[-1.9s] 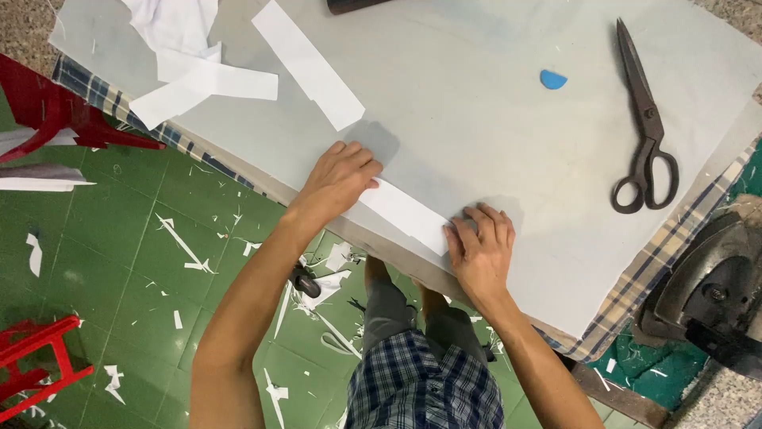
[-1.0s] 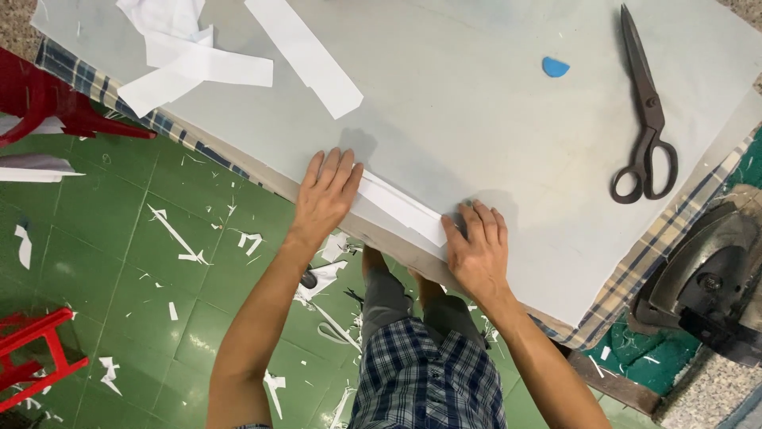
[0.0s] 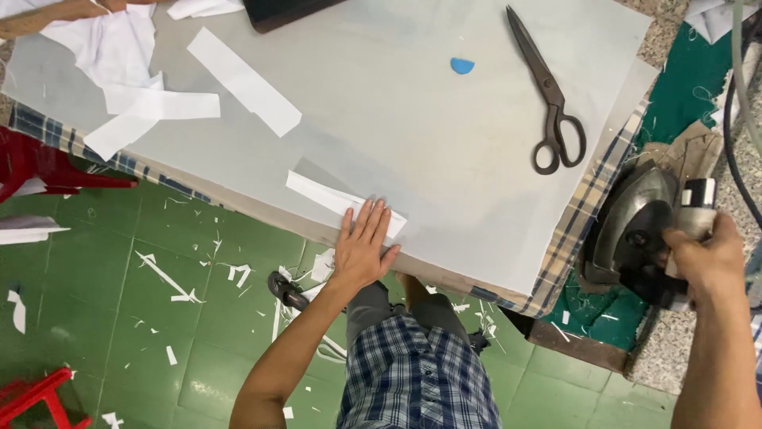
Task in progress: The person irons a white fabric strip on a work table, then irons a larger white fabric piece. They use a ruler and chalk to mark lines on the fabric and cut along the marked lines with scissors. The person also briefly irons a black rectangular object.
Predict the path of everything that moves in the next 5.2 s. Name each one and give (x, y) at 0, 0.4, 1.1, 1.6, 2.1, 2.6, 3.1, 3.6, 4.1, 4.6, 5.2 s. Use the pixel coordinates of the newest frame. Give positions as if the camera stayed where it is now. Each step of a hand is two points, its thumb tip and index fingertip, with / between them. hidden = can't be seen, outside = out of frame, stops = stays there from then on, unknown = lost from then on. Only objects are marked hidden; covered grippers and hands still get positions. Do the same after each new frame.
white fabric strip: (345, 204) (346, 204) (339, 198) (338, 198) (336, 198) (335, 193) (330, 195) (328, 198) (323, 197) stops
steam iron: (649, 238) (532, 239) (484, 224) (473, 227) (463, 238) (453, 233) (439, 226) (428, 219) (408, 209) (401, 205) (379, 195)
left hand: (400, 244)/(389, 208) (403, 243)/(390, 208) (409, 250)/(395, 206) (407, 247)/(395, 205) (408, 248)/(394, 205) (385, 235)/(373, 196) (376, 232)/(364, 191) (354, 225)/(339, 183) (349, 222)/(337, 182) (340, 218)/(324, 177) (333, 214)/(316, 175)
right hand: (670, 232)/(687, 221) (541, 245)/(566, 213) (536, 279)/(512, 236) (454, 241)/(476, 212) (448, 256)/(464, 227) (437, 250)/(453, 221) (425, 243)/(439, 215) (406, 243)/(423, 205) (385, 232)/(404, 193) (379, 224)/(397, 191) (358, 215)/(376, 179)

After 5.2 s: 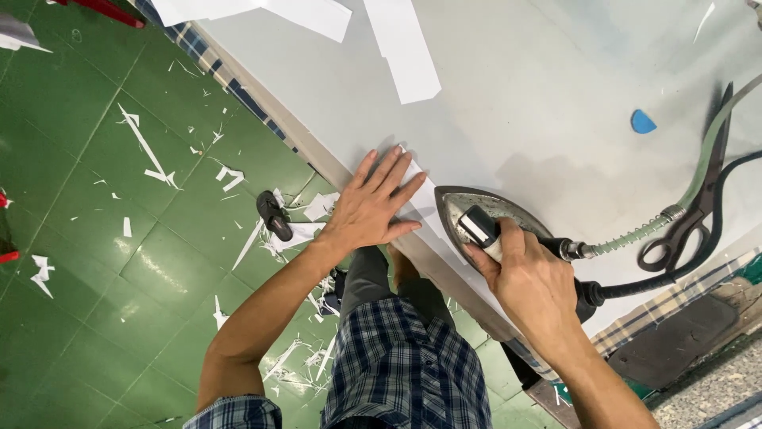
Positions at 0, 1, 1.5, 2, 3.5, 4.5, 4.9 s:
steam iron: (494, 236) (496, 237) (495, 236) (480, 218) (465, 190) (456, 210) (457, 215)
black rectangular block: hidden hidden hidden hidden outside (340, 169) (341, 181)
left hand: (425, 225)/(427, 175) (420, 214)/(424, 164) (418, 210)/(422, 161) (414, 205)/(418, 156) (527, 12)/outside (321, 181)/(325, 151) (352, 219)/(326, 177)
right hand: (466, 251)/(506, 222) (473, 254)/(500, 215) (472, 252)/(504, 220) (456, 234)/(490, 204) (422, 198)/(461, 202) (426, 205)/(449, 164) (423, 207)/(457, 188)

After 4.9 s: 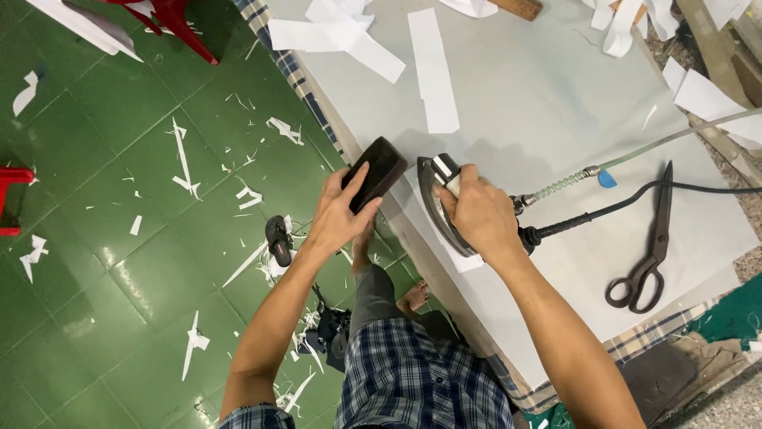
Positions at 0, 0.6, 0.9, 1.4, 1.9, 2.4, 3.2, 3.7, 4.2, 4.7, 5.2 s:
white fabric strip: (429, 224) (429, 224) (429, 224) (429, 224) (429, 224) (429, 224) (360, 63) (354, 57) stops
white fabric strip: (433, 72) (433, 72) (433, 72) (433, 72) (433, 72) (433, 72) (433, 72) (428, 74) (488, 267) (422, 203) (421, 205)
steam iron: (462, 205) (464, 200) (473, 215) (511, 299) (541, 337) (542, 326) (509, 230) (520, 251) (561, 280) stops
black rectangular block: (373, 175) (369, 121) (389, 141) (444, 193) (459, 223) (533, 158) stops
left hand: (377, 202)/(366, 164) (377, 144)/(388, 108) (388, 165)/(421, 142) (431, 214)/(478, 209) (439, 242)/(492, 239) (480, 181)/(499, 173) (331, 21)/(322, 14) (438, 123)/(432, 119) (463, 229)/(463, 229) (381, 144)/(378, 129) (410, 169)/(403, 163)
right hand: (438, 192)/(464, 187) (442, 189)/(465, 185) (449, 207)/(468, 200) (497, 301)/(515, 289) (527, 347)/(547, 334) (528, 333)/(548, 323) (501, 214)/(529, 224) (514, 235)/(543, 248) (533, 317)/(586, 305) (428, 254)/(443, 238) (449, 223)/(460, 218)

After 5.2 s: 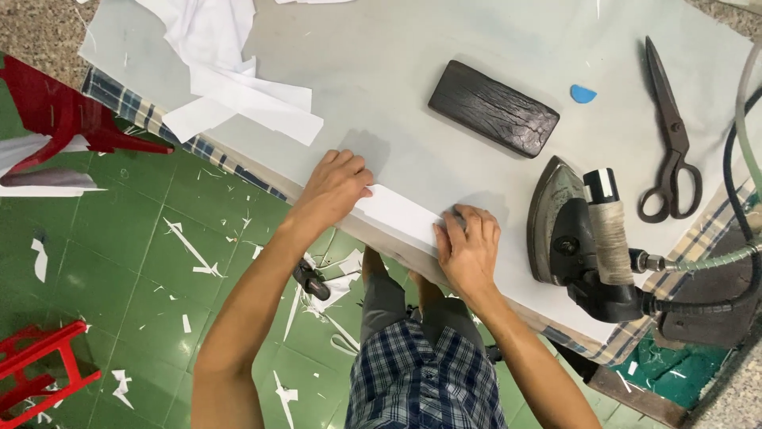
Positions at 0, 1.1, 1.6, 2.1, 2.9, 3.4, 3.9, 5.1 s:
white fabric strip: (402, 217) (398, 202) (398, 203) (398, 202) (395, 200) (393, 198) stops
steam iron: (579, 238) (579, 238) (566, 248) (531, 275) (515, 266) (510, 260) (507, 258) (492, 243)
left hand: (373, 189)/(363, 186) (447, 258)/(442, 216) (450, 265)/(448, 220) (454, 272)/(448, 219) (456, 267)/(451, 215) (454, 267)/(450, 213) (437, 253)/(436, 203) (420, 237)/(415, 189)
right hand: (436, 226)/(445, 216) (489, 247)/(481, 227) (566, 239)/(590, 221) (509, 289)/(541, 266) (499, 282)/(531, 270) (492, 273)/(522, 260) (495, 274)/(518, 252) (474, 257)/(501, 233)

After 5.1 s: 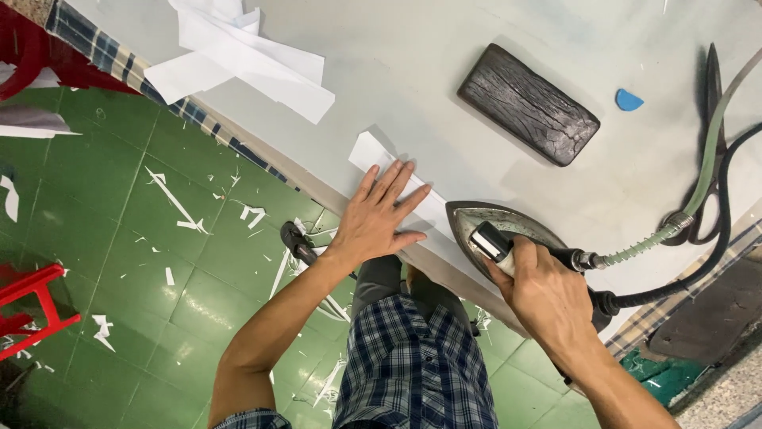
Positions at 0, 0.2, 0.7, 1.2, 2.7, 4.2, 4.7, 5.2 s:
steam iron: (507, 250) (503, 245) (494, 239) (494, 239) (460, 199) (433, 171) (437, 168) (432, 187)
black rectangular block: (529, 104) (529, 104) (529, 104) (529, 104) (529, 104) (529, 104) (517, 95) (284, 172)
left hand: (432, 236)/(433, 185) (432, 234)/(433, 184) (415, 220)/(410, 165) (411, 215)/(410, 163) (397, 194)/(391, 145) (468, 87)/(478, 41) (479, 119)/(516, 67) (342, 214)/(312, 144)
right hand: (487, 265)/(520, 243) (484, 260)/(515, 239) (491, 288)/(520, 253) (484, 268)/(503, 223) (435, 215)/(466, 184) (391, 172)/(424, 153) (390, 176)/(417, 158) (398, 179)/(416, 147)

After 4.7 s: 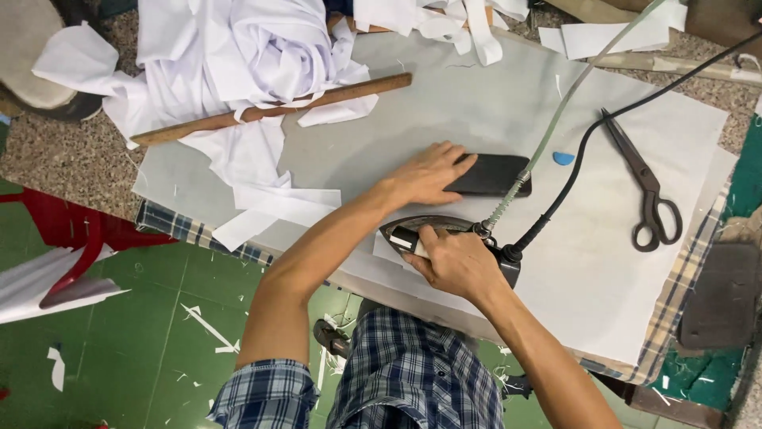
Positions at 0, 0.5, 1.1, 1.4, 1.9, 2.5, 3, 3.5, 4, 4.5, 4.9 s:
white fabric strip: (411, 262) (411, 262) (411, 262) (411, 262) (411, 262) (411, 262) (411, 262) (411, 262) (411, 262) (411, 262) (434, 264)
steam iron: (443, 244) (443, 257) (440, 257) (414, 250) (392, 244) (391, 244) (459, 193) (498, 260) (563, 310) (633, 308) (600, 300)
black rectangular block: (482, 175) (336, 284) (526, 312) (509, 286) (493, 273) (493, 270) (401, 241) (369, 225) (440, 258) (509, 204) (509, 204)
left hand: (461, 198)/(474, 158) (386, 298)/(348, 252) (541, 328)/(558, 302) (515, 299)/(542, 279) (494, 290)/(520, 270) (496, 293)/(518, 266) (404, 263)/(428, 232) (368, 249)/(389, 214) (438, 280)/(463, 249) (458, 243)/(457, 224) (433, 267)/(429, 248)
right hand: (410, 260)/(426, 241) (417, 261)/(423, 233) (406, 262)/(431, 243) (382, 261)/(399, 239) (365, 263)/(377, 237) (363, 264)/(378, 238) (436, 194)/(447, 167) (468, 272)/(486, 251) (533, 318)/(552, 305) (615, 298)/(640, 288) (582, 284)/(611, 274)

